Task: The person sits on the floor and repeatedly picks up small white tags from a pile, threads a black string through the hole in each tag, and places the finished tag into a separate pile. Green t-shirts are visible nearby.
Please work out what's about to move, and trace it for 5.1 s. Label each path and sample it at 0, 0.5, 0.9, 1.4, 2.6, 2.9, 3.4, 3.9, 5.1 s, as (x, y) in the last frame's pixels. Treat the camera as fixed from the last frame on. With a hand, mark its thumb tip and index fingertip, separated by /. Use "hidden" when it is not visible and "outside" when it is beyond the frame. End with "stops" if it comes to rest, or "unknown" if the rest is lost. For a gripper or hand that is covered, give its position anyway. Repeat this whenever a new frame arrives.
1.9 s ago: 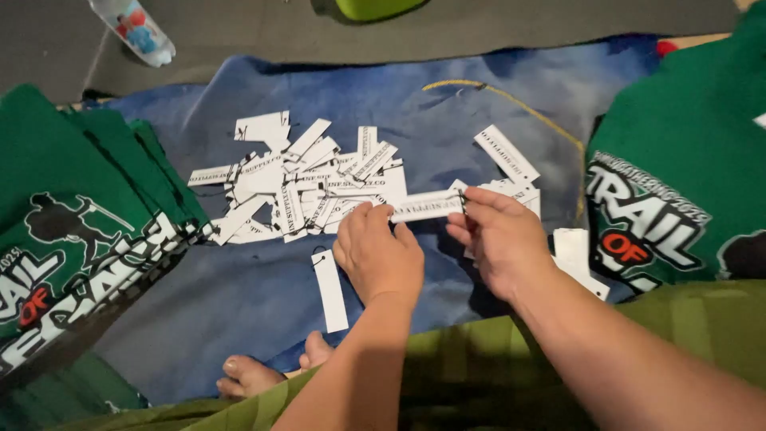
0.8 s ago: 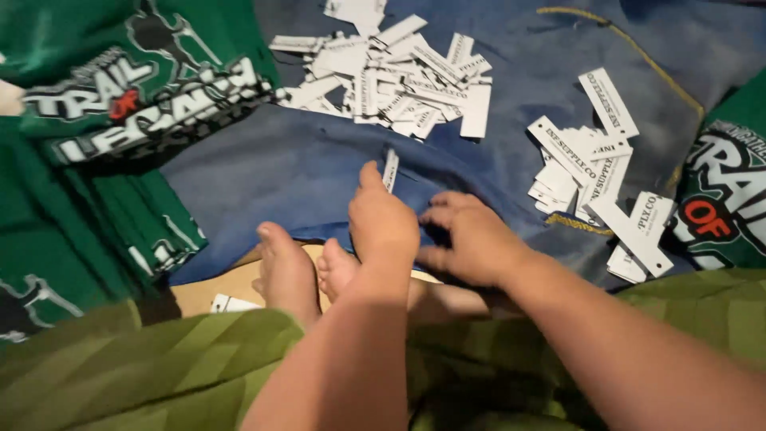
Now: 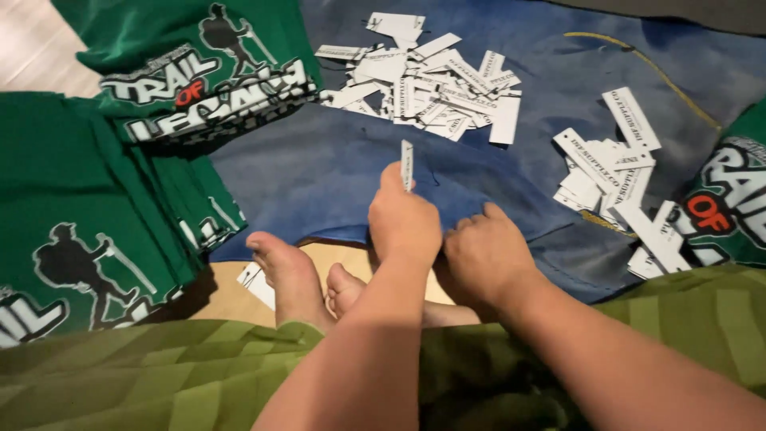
white printed tag with black string: (407, 168) (391, 211) (410, 216) (484, 258) (543, 247) (583, 227) (471, 218) (429, 227) (472, 181)
left hand: (406, 189)/(409, 174) (383, 233)/(381, 227) (407, 239)/(403, 223) (473, 276)/(478, 262) (546, 245)/(544, 244) (591, 221)/(592, 219) (471, 196)/(466, 179) (430, 217)/(439, 195) (474, 159)/(470, 154)
right hand: (450, 256)/(457, 250) (416, 302)/(403, 292) (469, 315)/(449, 283) (525, 231)/(543, 194) (552, 234)/(539, 229) (599, 203)/(594, 198) (569, 206)/(560, 206) (512, 196)/(518, 167) (493, 169)/(486, 183)

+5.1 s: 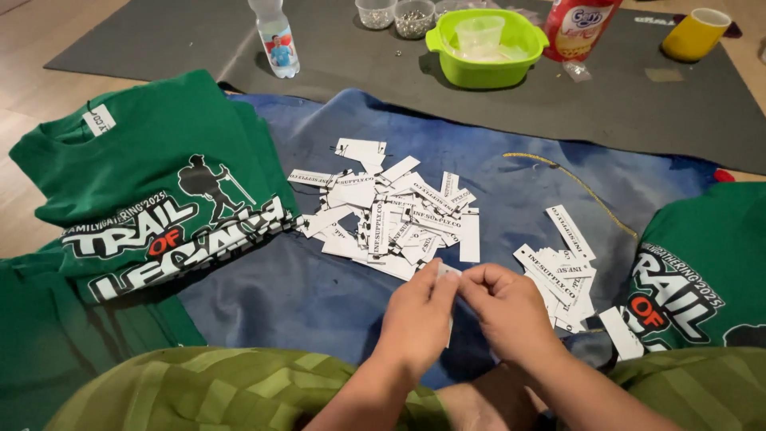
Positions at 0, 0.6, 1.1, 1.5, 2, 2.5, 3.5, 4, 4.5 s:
white printed tag with black string: (446, 299) (443, 322) (421, 334) (416, 337) (436, 343) (431, 343) (424, 347) (428, 346) (423, 337)
left hand: (447, 280)/(439, 267) (443, 281)/(448, 285) (417, 291)/(423, 285) (425, 288)/(419, 286) (431, 286)/(447, 303) (427, 299)/(432, 297) (415, 290)/(419, 297) (412, 296)/(424, 296) (411, 283)/(429, 291)
right hand: (463, 284)/(458, 296) (457, 295)/(456, 292) (443, 302)/(442, 307) (422, 301)/(422, 306) (440, 306)/(439, 309) (446, 309)/(446, 312) (423, 306)/(423, 314) (433, 309)/(435, 315) (415, 293)/(421, 301)

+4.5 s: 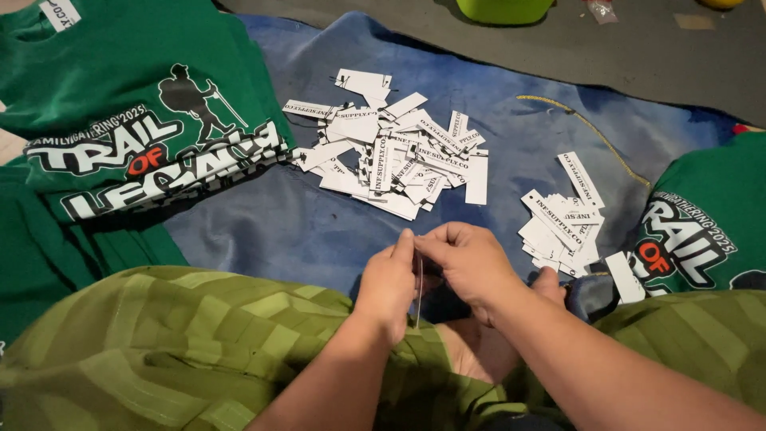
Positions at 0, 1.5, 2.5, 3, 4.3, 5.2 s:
white printed tag with black string: (419, 287) (427, 289) (419, 256) (415, 282) (409, 202) (398, 199)
left hand: (409, 232)/(426, 244) (406, 228)/(421, 250) (428, 250)/(439, 244) (411, 235)/(418, 230) (407, 221)/(395, 219) (352, 196)/(346, 188)
right hand: (414, 242)/(419, 251) (419, 246)/(420, 258) (442, 243)/(442, 257) (424, 249)/(414, 239) (438, 207)/(447, 197) (438, 218)/(441, 205)

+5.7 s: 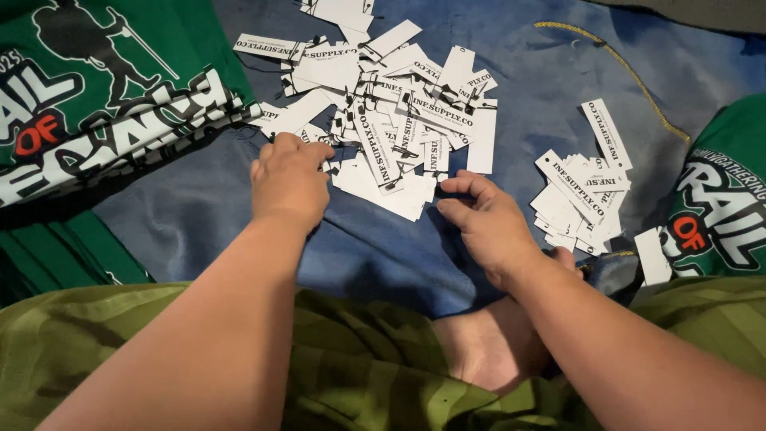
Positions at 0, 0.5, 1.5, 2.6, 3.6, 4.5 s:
white printed tag with black string: hidden hidden (343, 203) (405, 253) (412, 320) (380, 279)
left hand: (322, 173)/(329, 159) (336, 154)/(322, 156) (445, 250)/(448, 255) (416, 263)/(420, 246) (406, 237)/(404, 245) (393, 226)/(396, 228)
right hand: (443, 207)/(445, 189) (444, 207)/(445, 190) (442, 201)/(432, 215) (481, 185)/(465, 192) (400, 246)/(409, 263) (401, 249)/(409, 250)

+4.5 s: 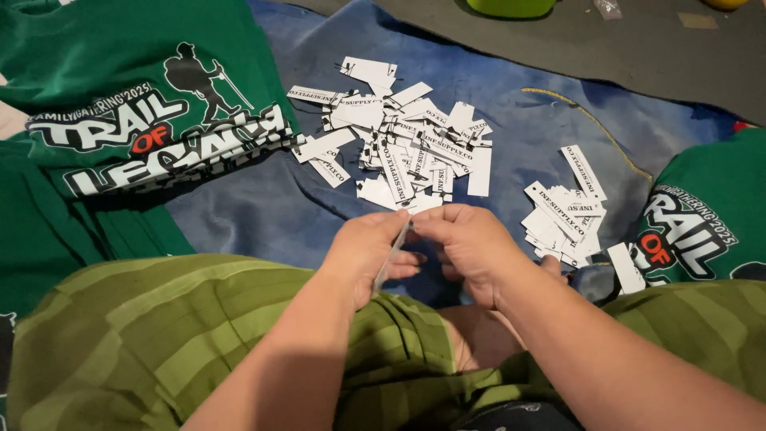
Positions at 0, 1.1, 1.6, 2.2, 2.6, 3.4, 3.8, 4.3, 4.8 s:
white printed tag with black string: (391, 255) (392, 257) (402, 266) (391, 260) (383, 252) (378, 258) (374, 260) (387, 269) (386, 267)
left hand: (404, 213)/(406, 220) (398, 208)/(397, 201) (412, 204)/(422, 212) (385, 218)/(388, 211) (389, 200)/(397, 205) (380, 203)/(383, 211) (376, 203)/(378, 207) (402, 211)/(417, 233) (396, 212)/(397, 213)
right hand: (411, 224)/(416, 228) (408, 219)/(413, 225) (408, 222)/(411, 238) (406, 224)/(406, 230) (398, 208)/(402, 221) (394, 217)/(398, 224) (382, 214)/(391, 225) (391, 225)/(402, 240) (401, 224)/(410, 234)

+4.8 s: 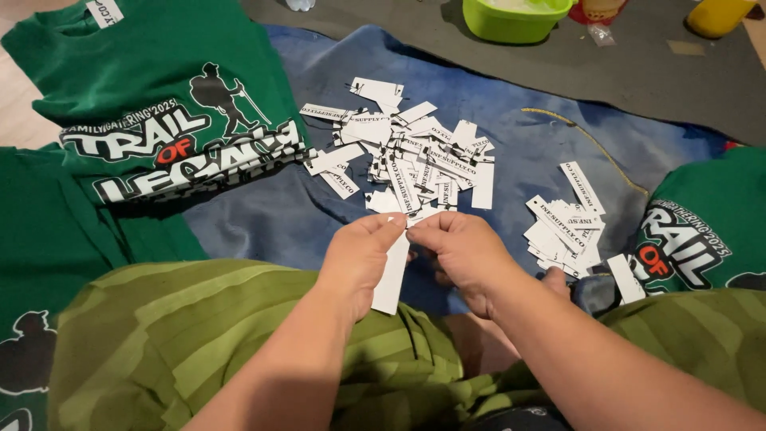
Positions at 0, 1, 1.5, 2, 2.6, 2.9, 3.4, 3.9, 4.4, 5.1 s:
white printed tag with black string: (391, 272) (390, 272) (390, 281) (389, 281) (399, 281) (402, 283) (418, 258) (345, 168) stops
left hand: (402, 219)/(402, 221) (404, 213)/(409, 226) (402, 211)/(402, 230) (417, 231)/(417, 235) (405, 224)/(410, 220) (411, 221)/(416, 227) (421, 238)/(423, 231) (379, 196)/(333, 198) (400, 200)/(385, 200) (449, 234)/(445, 242)
right hand: (407, 230)/(415, 239) (416, 235)/(421, 244) (401, 241)/(406, 246) (422, 232)/(427, 244) (407, 238)/(404, 226) (418, 233)/(415, 238) (430, 227)/(429, 243) (549, 248)/(593, 256) (507, 249)/(564, 223) (438, 304)/(449, 242)

